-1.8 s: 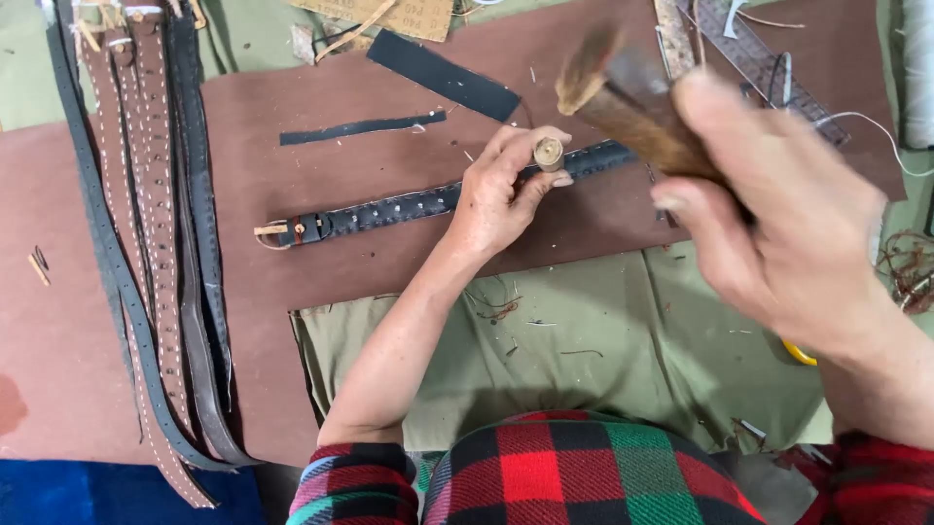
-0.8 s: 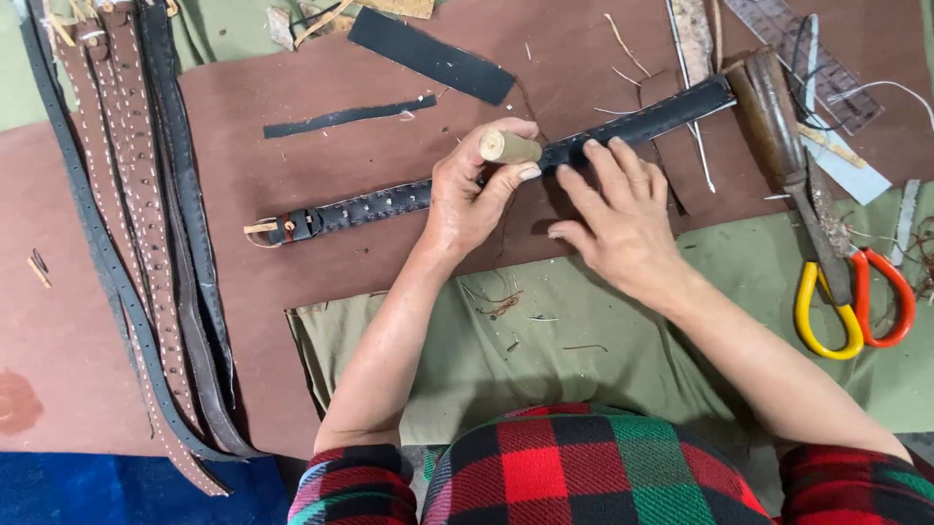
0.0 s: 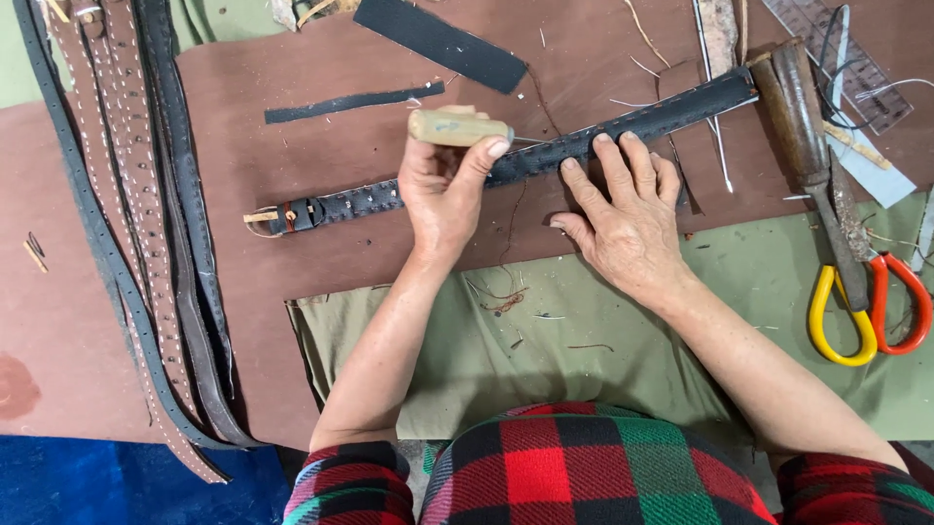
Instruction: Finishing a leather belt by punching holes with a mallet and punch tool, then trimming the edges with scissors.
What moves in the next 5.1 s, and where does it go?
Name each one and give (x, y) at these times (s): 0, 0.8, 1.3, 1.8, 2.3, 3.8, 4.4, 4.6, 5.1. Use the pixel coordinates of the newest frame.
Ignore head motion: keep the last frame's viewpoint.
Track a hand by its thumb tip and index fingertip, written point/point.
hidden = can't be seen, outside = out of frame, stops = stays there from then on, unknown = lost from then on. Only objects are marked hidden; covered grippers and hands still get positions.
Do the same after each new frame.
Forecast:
chisel with thick dark wooden handle: (808, 163) (808, 163) (808, 163) (808, 163) (808, 163) (635, 125) (815, 86) (802, 128) (815, 151)
awl with pale wooden handle: (485, 133) (520, 137) (523, 134) (528, 140) (525, 138) (572, 131) (562, 130) (557, 134) (545, 137)
left hand: (504, 141)/(481, 129) (528, 153)/(512, 102) (533, 149)/(520, 101) (530, 151)/(524, 113) (529, 151)/(522, 112) (568, 152)/(569, 123) (563, 152)/(566, 123) (564, 153)/(568, 95) (559, 153)/(552, 114)
right hand: (548, 217)/(564, 163) (548, 212)/(569, 163) (550, 212)/(570, 162) (549, 210)/(571, 162) (551, 210)/(570, 161) (637, 175)/(627, 85) (799, 114)/(862, 31) (793, 152)/(828, 92) (563, 211)/(568, 163)

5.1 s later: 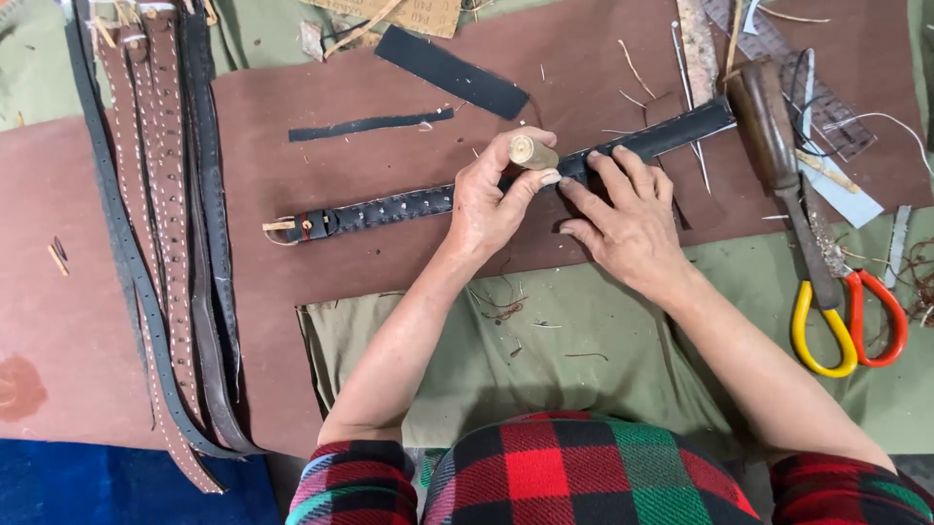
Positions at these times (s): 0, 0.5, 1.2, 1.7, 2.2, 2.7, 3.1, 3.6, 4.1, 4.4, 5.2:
chisel with thick dark wooden handle: (781, 172) (781, 172) (781, 172) (781, 172) (781, 172) (781, 172) (781, 172) (769, 147) (591, 173) (605, 166) (822, 167)
awl with pale wooden handle: (540, 156) (532, 147) (494, 151) (496, 153) (502, 157) (507, 159) (536, 149) (550, 153) (556, 160) (559, 164) (543, 152)
left hand: (552, 170)/(546, 135) (546, 160)/(530, 128) (495, 152)/(475, 131) (497, 162)/(481, 127) (508, 166)/(489, 130) (516, 167)/(500, 131) (551, 162)/(537, 122) (557, 172)/(559, 144) (555, 170)/(553, 158) (563, 174)/(552, 173) (557, 169)/(548, 128)
right hand: (557, 226)/(562, 182) (556, 224)/(560, 186) (559, 222)/(561, 186) (559, 221)/(561, 185) (561, 220)/(562, 184) (559, 221)/(562, 185) (570, 218)/(572, 190) (767, 177)/(790, 127) (636, 216)/(613, 148) (635, 207)/(627, 140) (584, 212)/(597, 166)

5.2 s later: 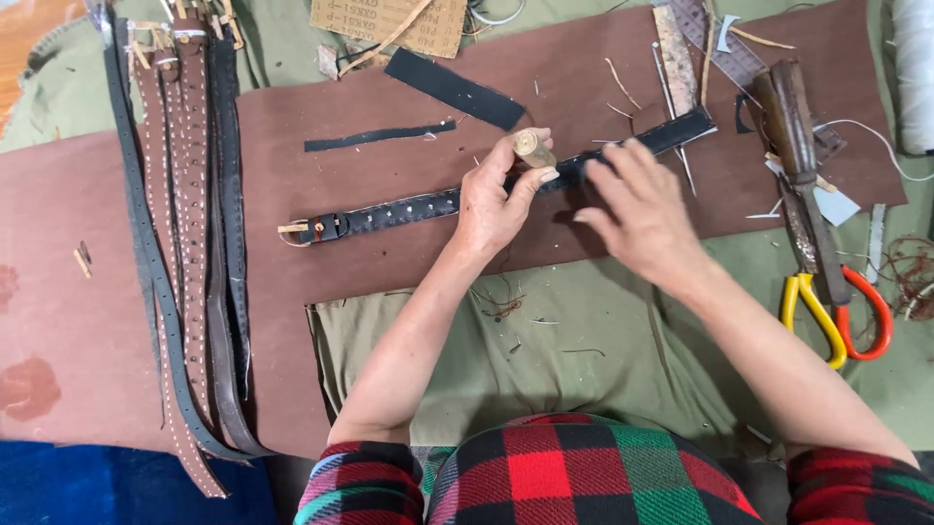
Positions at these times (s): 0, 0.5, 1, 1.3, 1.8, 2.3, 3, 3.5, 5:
awl with pale wooden handle: (539, 153) (542, 162) (523, 150) (496, 158) (466, 157) (489, 156) (495, 157) (497, 159) (488, 157)
left hand: (552, 169)/(543, 131) (561, 171)/(543, 143) (543, 158)/(526, 143) (495, 163)/(483, 132) (458, 151)/(446, 144) (489, 163)/(469, 130) (497, 163)/(478, 131) (501, 166)/(482, 134) (489, 160)/(470, 138)
right hand: (579, 213)/(590, 168) (555, 210)/(563, 173) (563, 210)/(565, 178) (564, 209)/(566, 178) (564, 208)/(565, 179) (567, 204)/(569, 180) (567, 204)/(567, 178) (566, 204)/(566, 179) (564, 204)/(581, 162)

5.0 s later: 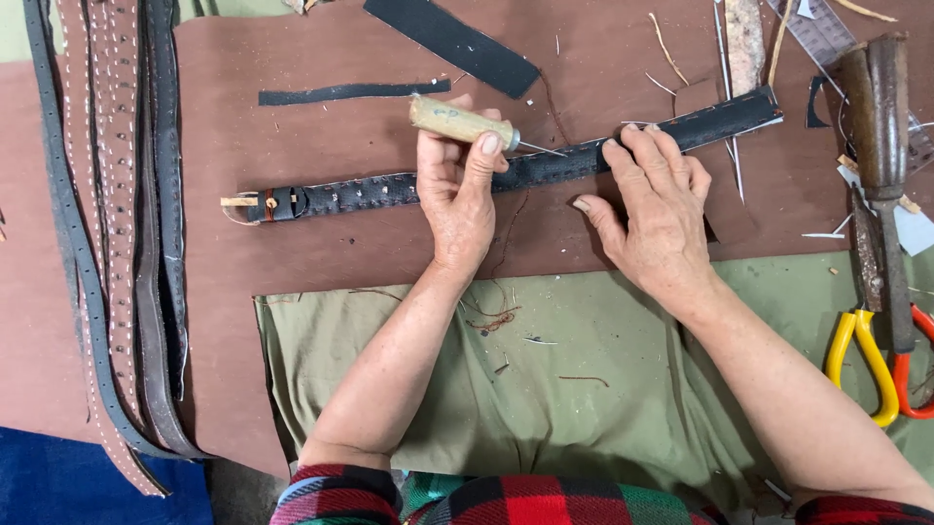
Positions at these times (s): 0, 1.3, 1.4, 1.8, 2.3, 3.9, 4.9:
chisel with thick dark wooden handle: (883, 179) (883, 179) (883, 179) (883, 179) (882, 118) (686, 129) (811, 152)
awl with pale wooden handle: (489, 131) (509, 137) (512, 139) (556, 127) (570, 141) (562, 159) (599, 204)
black leather belt with buckle: (511, 172) (511, 172) (511, 172) (511, 172) (511, 172) (511, 172) (527, 156)
left hand: (490, 135)/(467, 105) (517, 147)/(494, 108) (523, 149)/(503, 115) (583, 146)/(545, 88) (589, 155)/(584, 122) (592, 168)/(572, 130) (550, 176)/(538, 114)
right hand: (578, 198)/(606, 148) (583, 200)/(607, 149) (582, 199)/(606, 151) (591, 200)/(611, 150) (831, 173)/(868, 114) (724, 180)/(725, 90) (614, 196)/(621, 172)

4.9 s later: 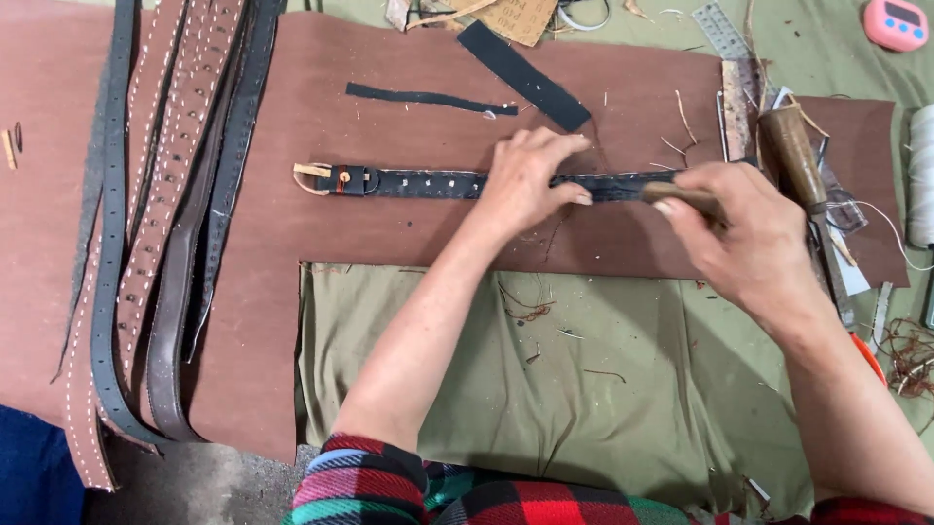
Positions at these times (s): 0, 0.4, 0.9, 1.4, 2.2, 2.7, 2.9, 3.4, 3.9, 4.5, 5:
awl with pale wooden handle: (674, 197) (674, 236) (678, 235) (710, 237) (767, 191) stops
black leather belt with buckle: (555, 187) (558, 189) (559, 186) (515, 189) (508, 180) (523, 192) (528, 193) (541, 198) (541, 200) (558, 194) (542, 195)
scissors with yellow and red handles: (846, 318) (846, 318) (846, 318) (846, 318) (815, 300) (821, 324) (805, 354) (645, 265) (624, 278) (618, 275) (626, 267)
left hand: (590, 198)/(591, 144) (569, 201)/(573, 187) (577, 199)/(580, 180) (603, 185)/(606, 175) (533, 173)/(514, 161) (514, 202)/(521, 193) (518, 198)/(530, 190) (546, 192)/(548, 198) (552, 194)/(558, 193) stops
right hand: (670, 203)/(680, 183) (682, 256)/(689, 239) (686, 260)/(689, 222) (723, 253)/(714, 248) (809, 351)/(829, 317) (813, 378)/(835, 334) (802, 396)/(782, 356) (716, 294)/(611, 280) (682, 281)/(594, 307) (676, 275)/(594, 301) (685, 268)/(598, 298)

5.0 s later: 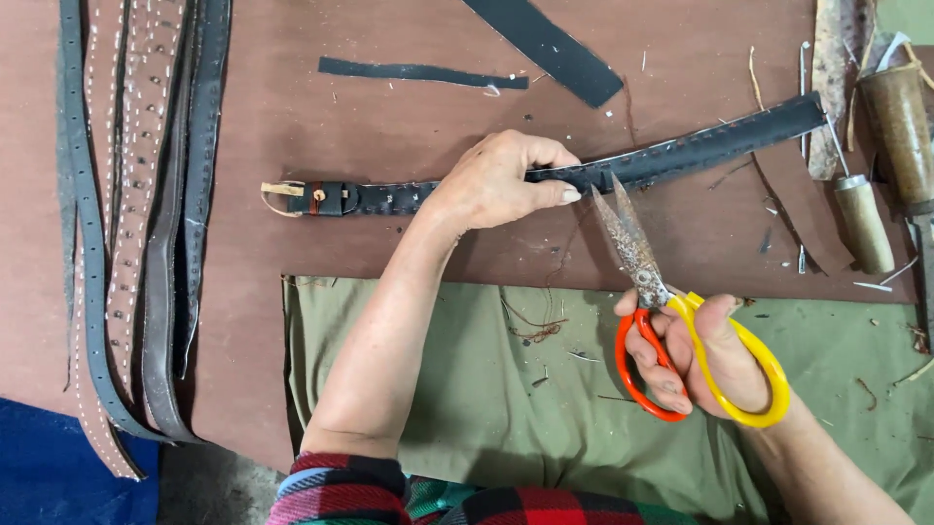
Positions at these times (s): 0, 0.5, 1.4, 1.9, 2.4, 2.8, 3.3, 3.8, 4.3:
left hand: (571, 193)/(576, 189) (575, 184)/(579, 185) (578, 183)/(585, 183) (579, 181)/(584, 182) (582, 181)/(594, 177) (583, 174)/(586, 184) (585, 169)/(581, 189) (580, 172)/(587, 181) (588, 162)/(598, 168)
right hand: (730, 301)/(620, 315) (726, 296)/(621, 314) (724, 291)/(621, 310) (741, 294)/(630, 308) (728, 290)/(626, 304) (689, 292)/(631, 307) (713, 285)/(630, 313) (680, 284)/(626, 311) (699, 279)/(628, 298)

